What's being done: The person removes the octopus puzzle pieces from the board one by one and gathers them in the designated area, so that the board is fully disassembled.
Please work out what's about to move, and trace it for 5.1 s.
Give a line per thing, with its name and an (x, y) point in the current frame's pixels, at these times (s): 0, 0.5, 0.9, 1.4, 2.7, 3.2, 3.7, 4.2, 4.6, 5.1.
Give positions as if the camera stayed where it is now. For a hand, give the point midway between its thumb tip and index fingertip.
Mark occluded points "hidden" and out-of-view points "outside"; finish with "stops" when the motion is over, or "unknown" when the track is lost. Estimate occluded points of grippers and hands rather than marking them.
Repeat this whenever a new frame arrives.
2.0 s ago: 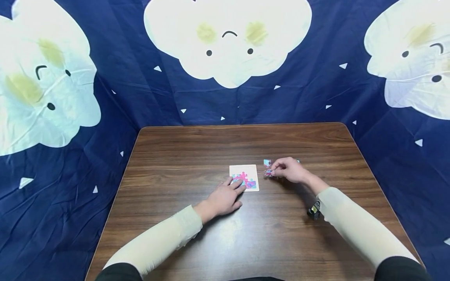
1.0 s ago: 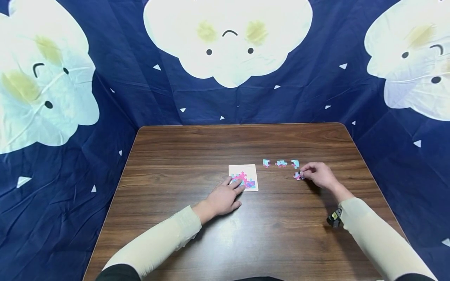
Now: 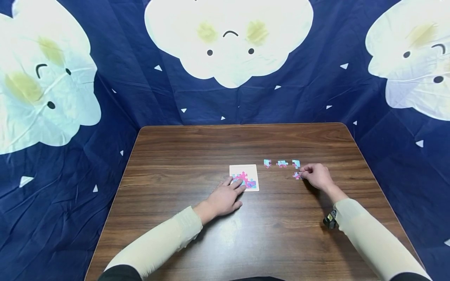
bright pink puzzle piece: (243, 176) (243, 176) (243, 176) (243, 176) (243, 177) (243, 177) (243, 177) (244, 177) (247, 176) (258, 175)
right hand: (296, 172) (295, 173) (292, 166) (263, 164) (238, 176) (238, 175) (239, 173) (239, 174) (240, 172) (252, 170)

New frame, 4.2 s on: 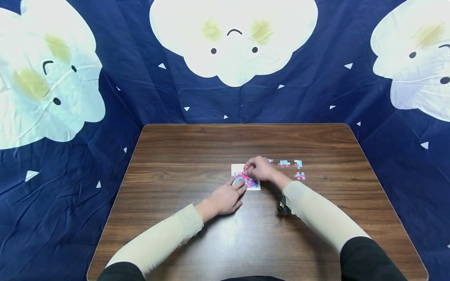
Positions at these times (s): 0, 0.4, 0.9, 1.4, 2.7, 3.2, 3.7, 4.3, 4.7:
bright pink puzzle piece: (246, 176) (249, 175) (259, 174) (279, 176) (286, 175) stops
right hand: (241, 173) (242, 171) (253, 169) (275, 171) (282, 171) (295, 173) (295, 176) (284, 169) (254, 168)

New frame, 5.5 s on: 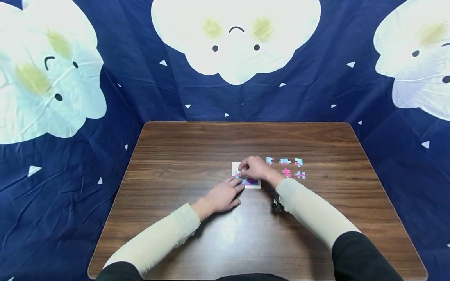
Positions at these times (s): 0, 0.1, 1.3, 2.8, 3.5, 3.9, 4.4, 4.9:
blue and pink edge puzzle piece: (239, 174) (239, 174) (239, 174) (273, 172) stops
right hand: (233, 173) (233, 174) (234, 173) (269, 170) (268, 171) (267, 171) (257, 169) (245, 177)

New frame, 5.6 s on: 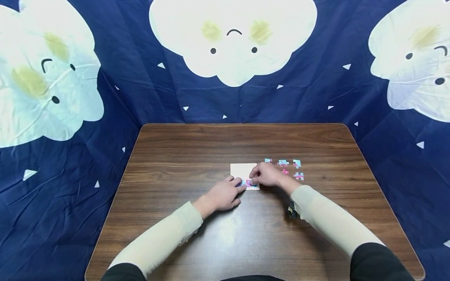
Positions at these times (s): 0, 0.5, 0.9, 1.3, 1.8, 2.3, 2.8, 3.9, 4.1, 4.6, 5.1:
purple corner puzzle piece: (252, 183) (253, 183) (253, 183) (254, 182) (262, 181) (284, 183) (302, 189) stops
right hand: (246, 181) (248, 181) (249, 181) (250, 179) (257, 176) (280, 179) (298, 185) (298, 184) (298, 185) (284, 178) (255, 179)

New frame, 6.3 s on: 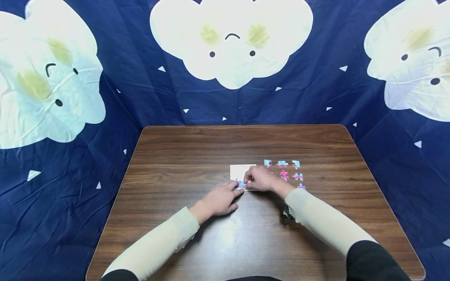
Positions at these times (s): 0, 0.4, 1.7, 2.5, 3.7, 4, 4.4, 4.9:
blue and purple edge puzzle piece: (244, 184) (244, 184) (246, 181) (271, 179) (288, 188) stops
right hand: (240, 185) (237, 185) (242, 181) (267, 178) (285, 186) (284, 186) (285, 187) (279, 180)

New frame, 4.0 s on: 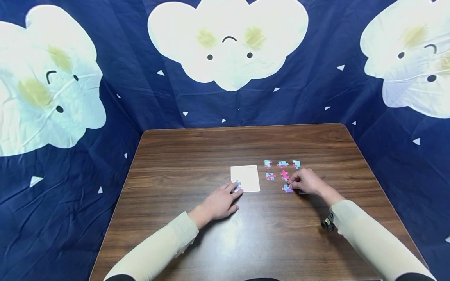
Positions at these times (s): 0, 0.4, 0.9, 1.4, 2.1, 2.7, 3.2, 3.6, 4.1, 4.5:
blue corner puzzle piece: (238, 186) (238, 186) (238, 186) (238, 186) (238, 185) (238, 185) (240, 184) (241, 183) (258, 178) (270, 180)
right hand: (284, 186) (286, 187) (280, 180) (247, 181) (233, 184) (234, 184) (236, 183) (237, 181) (252, 174) (264, 176)

